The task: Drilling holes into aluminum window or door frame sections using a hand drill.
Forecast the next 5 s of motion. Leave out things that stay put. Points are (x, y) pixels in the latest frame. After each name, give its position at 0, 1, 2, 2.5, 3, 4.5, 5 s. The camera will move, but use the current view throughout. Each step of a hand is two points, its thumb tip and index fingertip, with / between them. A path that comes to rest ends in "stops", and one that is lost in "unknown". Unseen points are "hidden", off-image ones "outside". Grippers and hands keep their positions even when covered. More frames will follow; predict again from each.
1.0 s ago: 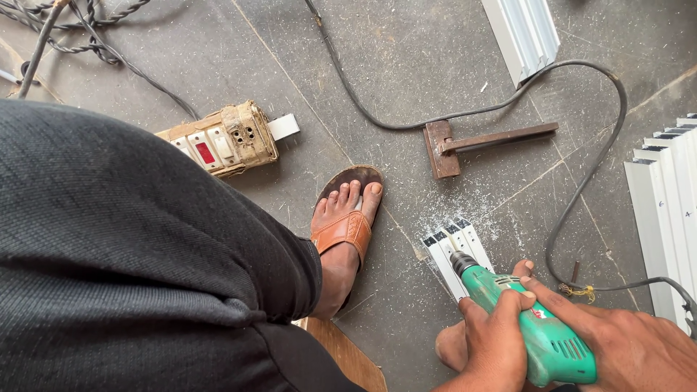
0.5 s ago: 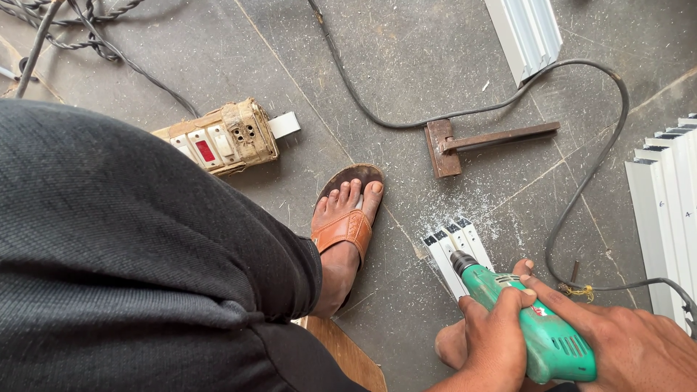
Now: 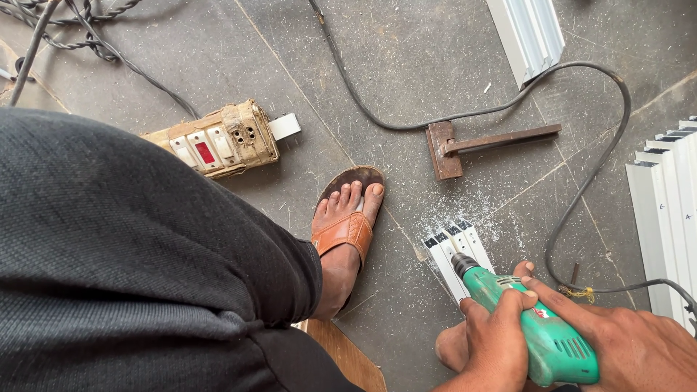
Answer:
right hand: (551, 387)/(527, 280) (553, 382)/(525, 274) (557, 383)/(523, 272) (558, 383)/(523, 272) (567, 376)/(522, 272) (571, 377)/(524, 274) (572, 371)/(525, 275)

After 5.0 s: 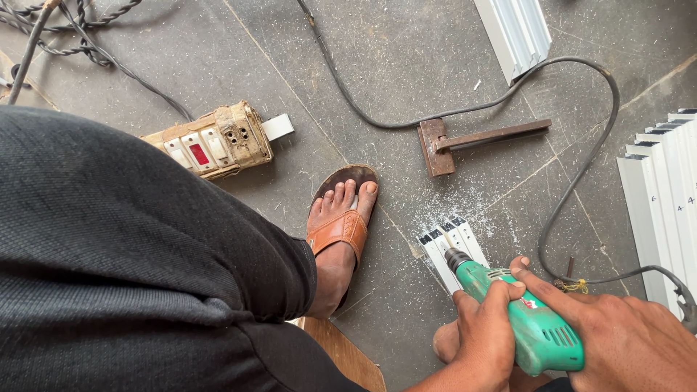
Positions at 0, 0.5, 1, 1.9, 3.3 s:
green electric drill: (519, 313) (516, 310) (502, 303) (507, 303) (509, 302)
right hand: (564, 364)/(517, 269) (563, 357)/(517, 268) (561, 348)/(512, 266) (551, 349)/(513, 266) (545, 348)/(517, 264)

